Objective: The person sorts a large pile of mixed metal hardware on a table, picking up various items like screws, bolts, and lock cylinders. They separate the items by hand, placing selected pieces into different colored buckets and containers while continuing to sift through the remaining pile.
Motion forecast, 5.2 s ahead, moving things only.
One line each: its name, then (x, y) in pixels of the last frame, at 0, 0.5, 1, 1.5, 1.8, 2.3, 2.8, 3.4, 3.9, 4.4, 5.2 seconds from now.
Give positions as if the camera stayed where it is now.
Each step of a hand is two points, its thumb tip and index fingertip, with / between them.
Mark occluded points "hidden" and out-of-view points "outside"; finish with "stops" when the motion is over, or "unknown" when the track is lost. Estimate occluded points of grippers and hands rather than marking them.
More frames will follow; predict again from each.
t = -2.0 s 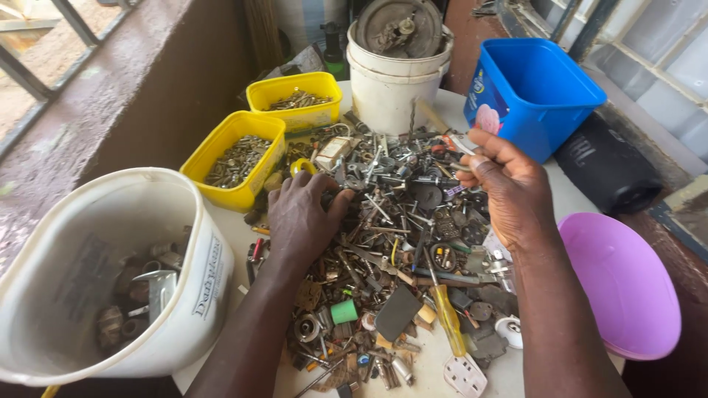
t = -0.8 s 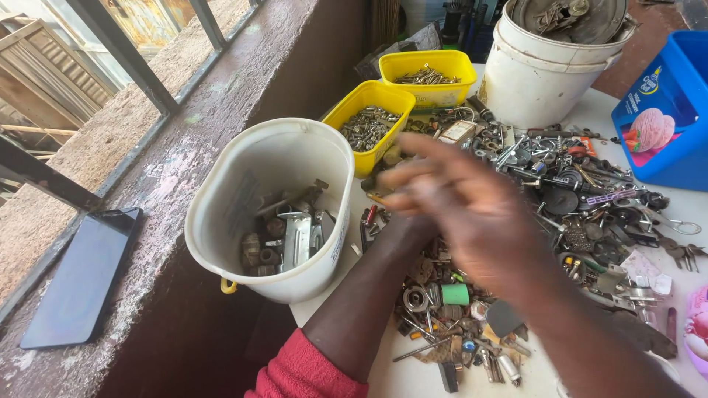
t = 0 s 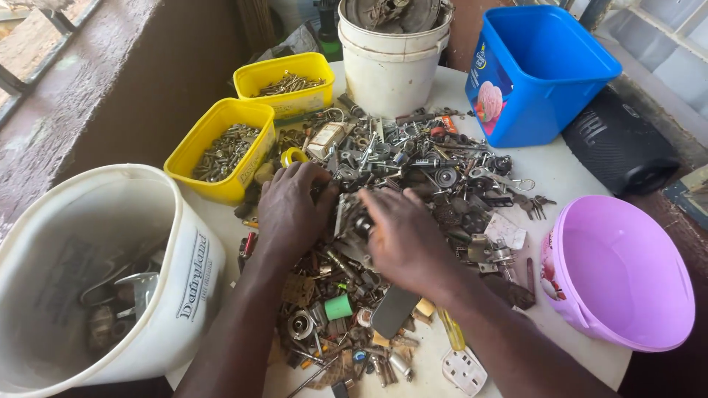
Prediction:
flat brownish metal bar: hidden hidden hidden hidden hidden hidden (389, 156) (380, 166) (453, 136) (523, 37) hidden
left hand: (338, 193)/(325, 184) (336, 192)/(326, 181) (293, 239)/(299, 219) (158, 280)/(178, 273) (147, 190)/(166, 185) (335, 179)/(315, 124) (357, 160)/(377, 154) (359, 179)/(367, 176) (343, 176)/(351, 164) (327, 169)/(334, 154) (335, 168)/(346, 156)
right hand: (382, 228)/(363, 193) (385, 222)/(365, 199) (375, 208)/(365, 194) (345, 218)/(334, 207) (342, 227)/(329, 223) (388, 244)/(442, 117) (376, 198)/(371, 172) (383, 196)/(376, 188) (453, 158)/(462, 123) (522, 55)/(531, 37) (508, 84)/(530, 93)

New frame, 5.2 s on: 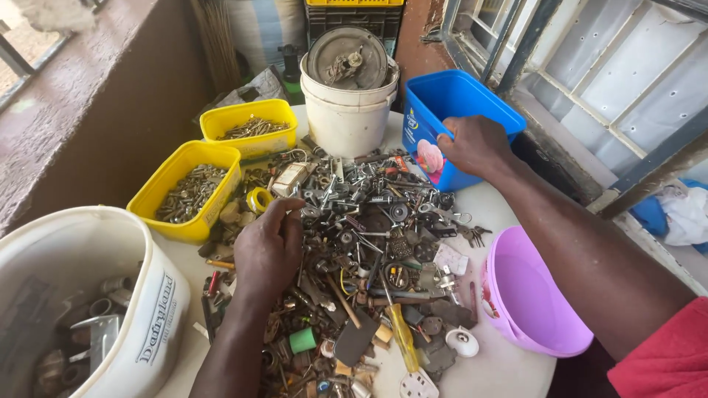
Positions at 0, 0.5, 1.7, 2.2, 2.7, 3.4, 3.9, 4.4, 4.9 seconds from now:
blue ice cream tub: (459, 124) (512, 127) (698, 291) (583, 257) (520, 260) stops
purple plastic bowl: (535, 293) (535, 293) (454, 138) (455, 148) stops
left hand: (292, 213)/(302, 203) (436, 325)/(440, 301) (458, 154)/(454, 155) (408, 134)/(420, 113) (304, 217)/(306, 205) (279, 216)/(286, 199) (262, 217)/(267, 194) (276, 223)/(285, 216) (282, 226)/(286, 224)
right hand: (441, 137)/(459, 145) (527, 141)/(556, 153) (649, 343)/(647, 316) (529, 295)/(530, 266) (409, 225)/(417, 193) (368, 239)/(368, 219) (339, 250)/(344, 236) (346, 244)/(344, 241) (378, 159)/(372, 154)

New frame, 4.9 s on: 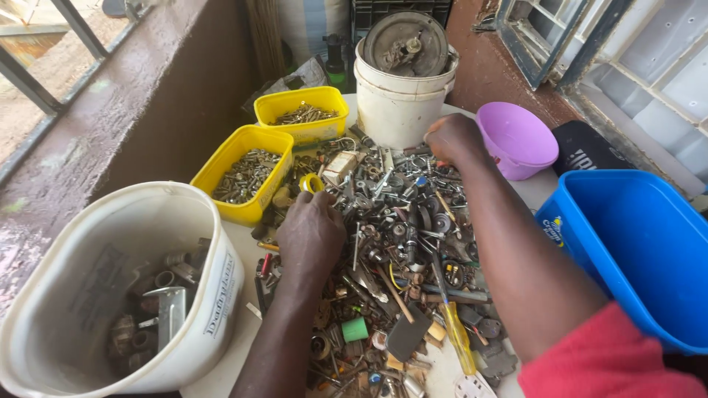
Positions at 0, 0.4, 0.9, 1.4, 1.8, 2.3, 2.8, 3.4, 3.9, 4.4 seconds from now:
left hand: (333, 210)/(336, 208) (331, 211)/(334, 206) (318, 205)/(324, 192) (327, 207)/(342, 191) (347, 224)/(338, 195) (349, 220)/(338, 197) (348, 218)/(339, 197) stops
right hand: (430, 148)/(423, 143) (411, 159)/(420, 157) (412, 165)/(413, 161) (576, 176)/(571, 141) (622, 191)/(599, 177) (459, 177)/(467, 175) (444, 175)/(444, 162) (562, 176)/(557, 149) (557, 198)/(535, 184) (398, 235)/(417, 206)

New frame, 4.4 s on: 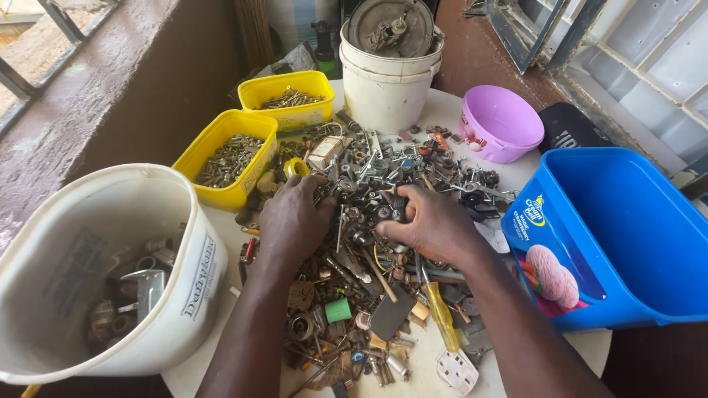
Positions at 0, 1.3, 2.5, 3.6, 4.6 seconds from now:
black cylindrical tool: (398, 208) hidden (240, 288) stops
left hand: (333, 199)/(326, 184) (375, 211)/(386, 189) (252, 345)/(244, 325) (353, 247)/(348, 230) (356, 259)/(361, 255)
right hand: (384, 218)/(404, 189) (429, 165)/(439, 150) (323, 312)/(316, 281) (379, 225)/(383, 198) (420, 281)/(417, 271)

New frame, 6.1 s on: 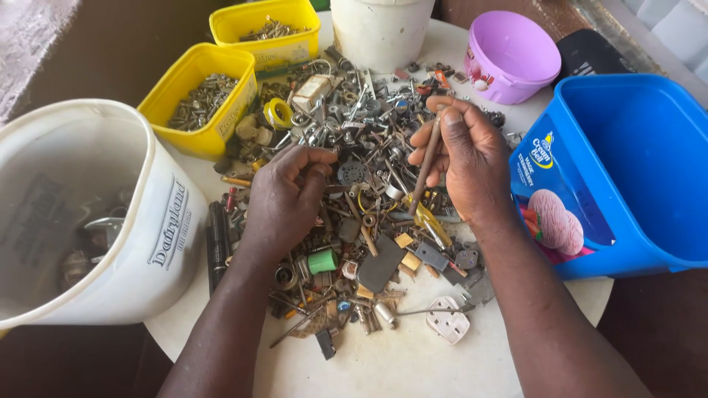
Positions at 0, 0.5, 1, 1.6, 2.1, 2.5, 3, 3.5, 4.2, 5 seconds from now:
rusty metal rod: (426, 166) (434, 186) hidden hidden (408, 188) stops
left hand: (315, 161)/(334, 152) (273, 147)/(285, 128) (276, 149)/(276, 119) (359, 158)/(341, 112) (321, 126)/(318, 111) (313, 143)/(324, 105) (338, 191)/(333, 196) (278, 154)/(280, 129) (252, 144)/(244, 101) (275, 215)/(278, 177)
right hand: (451, 113)/(432, 102) (419, 126)/(426, 109) (400, 142)/(398, 129) (397, 142)/(393, 135) (419, 130)/(413, 124) (412, 131)/(406, 126) (381, 127)/(376, 111) (343, 155)/(340, 135) (529, 84)/(446, 99) (368, 155)/(364, 129)

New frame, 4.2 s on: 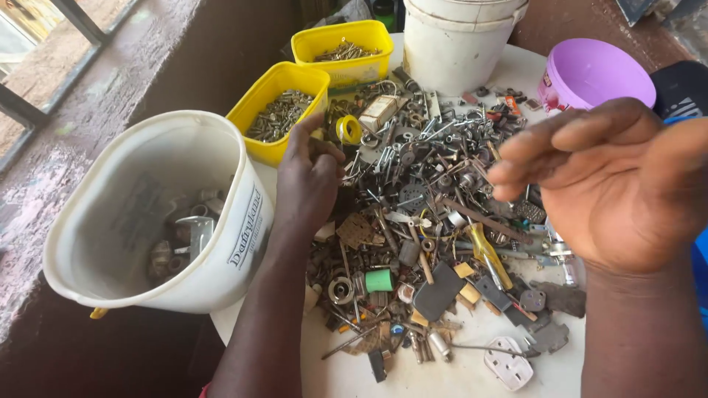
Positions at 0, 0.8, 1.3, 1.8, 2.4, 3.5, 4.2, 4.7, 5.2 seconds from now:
bent metal hook rod: hidden hidden hidden hidden hidden (379, 209) (651, 298) (651, 298) hidden
left hand: (326, 160)/(321, 119) (343, 231)/(348, 195) (338, 277)/(328, 224) (322, 293)/(323, 257) (322, 286)/(326, 244) (327, 280)/(339, 258) (375, 250)/(379, 228) (374, 241)/(379, 223) (387, 241)/(391, 225)
right hand: (651, 134)/(545, 138) (441, 182)/(437, 155) (408, 227)/(404, 176) (385, 233)/(359, 223) (424, 230)/(409, 197) (403, 209)/(402, 202) (503, 292)/(499, 264) (499, 295)/(491, 292) (491, 293)/(492, 287)

